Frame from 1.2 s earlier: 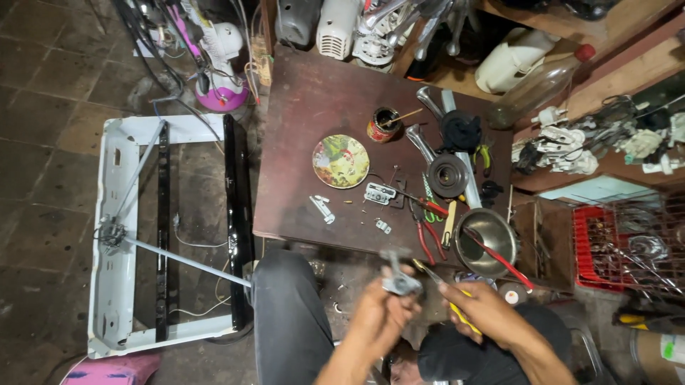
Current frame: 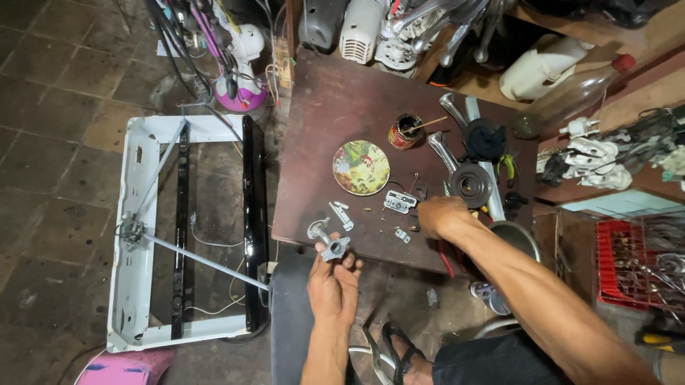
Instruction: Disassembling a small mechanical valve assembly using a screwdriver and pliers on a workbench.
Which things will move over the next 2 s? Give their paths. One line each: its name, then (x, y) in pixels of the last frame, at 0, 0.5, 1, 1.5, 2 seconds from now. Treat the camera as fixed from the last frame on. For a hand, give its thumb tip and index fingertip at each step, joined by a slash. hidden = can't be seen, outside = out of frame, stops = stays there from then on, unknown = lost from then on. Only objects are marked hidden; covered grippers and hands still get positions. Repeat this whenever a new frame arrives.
right hand: (433, 222)/(436, 224) (536, 259)/(539, 268) (521, 264)/(526, 268) (543, 257)/(520, 241) (432, 246)/(443, 238)

